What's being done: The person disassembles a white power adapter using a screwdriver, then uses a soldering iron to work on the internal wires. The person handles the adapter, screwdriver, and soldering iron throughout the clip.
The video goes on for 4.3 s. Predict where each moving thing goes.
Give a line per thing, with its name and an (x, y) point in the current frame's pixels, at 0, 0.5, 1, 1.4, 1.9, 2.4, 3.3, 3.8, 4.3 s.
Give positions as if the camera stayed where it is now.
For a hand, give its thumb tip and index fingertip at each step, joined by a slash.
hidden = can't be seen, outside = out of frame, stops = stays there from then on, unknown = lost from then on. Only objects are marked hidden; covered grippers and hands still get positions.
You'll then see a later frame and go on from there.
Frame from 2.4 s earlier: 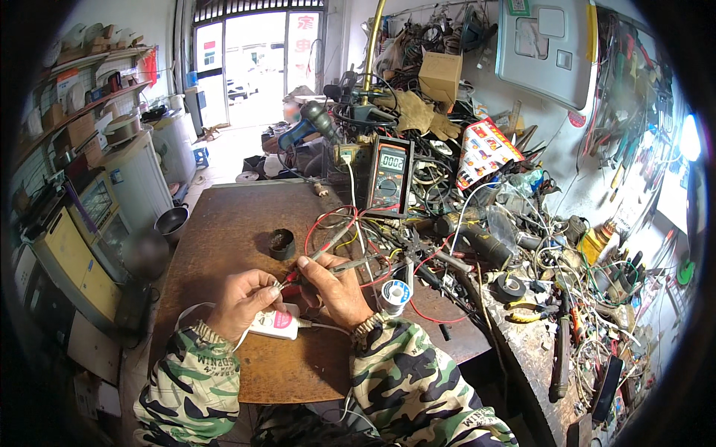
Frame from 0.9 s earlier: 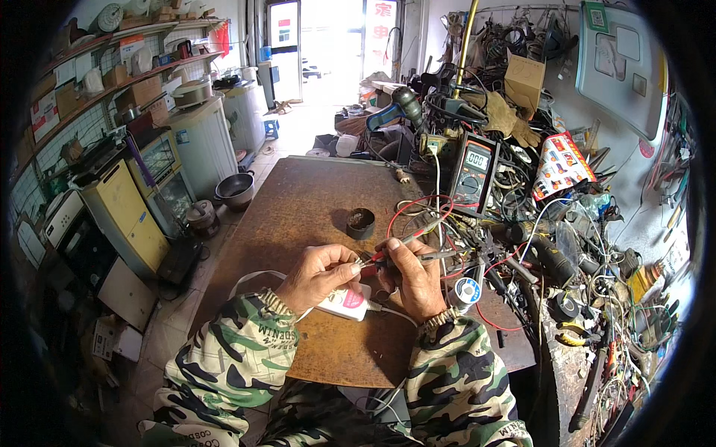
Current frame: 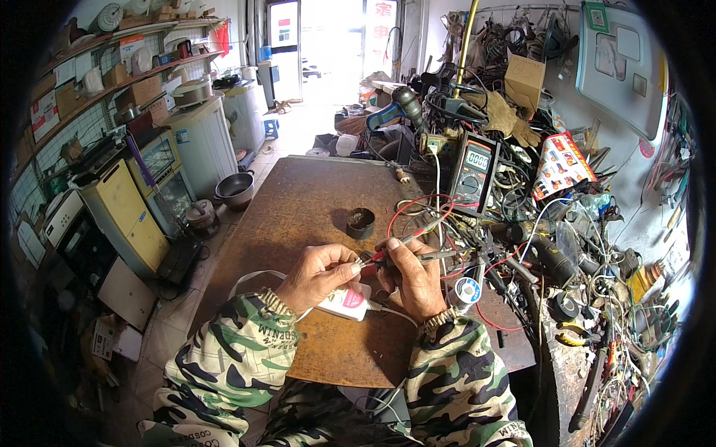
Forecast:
left hand: (357, 267)/(358, 270) (357, 266)/(359, 270) (356, 267)/(357, 270) (351, 268)/(353, 273) (352, 268)/(354, 271) (352, 267)/(354, 271) (352, 265)/(354, 267) (347, 262)/(349, 263) (345, 264)/(344, 265)
right hand: (395, 238)/(386, 258) (394, 241)/(383, 255) (392, 243)/(383, 256) (388, 243)/(381, 262) (388, 243)/(378, 260) (389, 242)/(378, 259) (387, 241)/(381, 263) (389, 241)/(384, 253) (382, 248)/(383, 255)

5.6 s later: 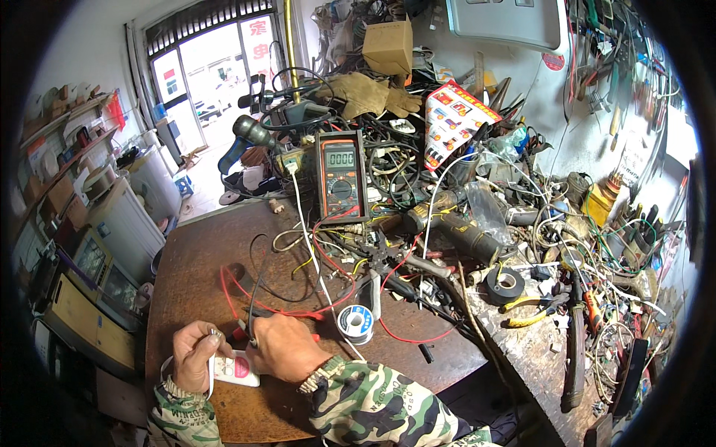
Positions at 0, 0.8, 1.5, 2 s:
white power adapter with cord: (234, 368) (247, 366) (247, 372) (247, 375)
red and black multimeter probes: (247, 327) (279, 304) (270, 308) (269, 309)
left hand: (214, 336)/(219, 338) (232, 333)/(237, 330) (238, 339)/(246, 337) (234, 346)/(242, 344)
right hand: (254, 352)/(262, 339) (259, 314)/(257, 316) (261, 304)/(259, 312) (261, 304)/(257, 312)

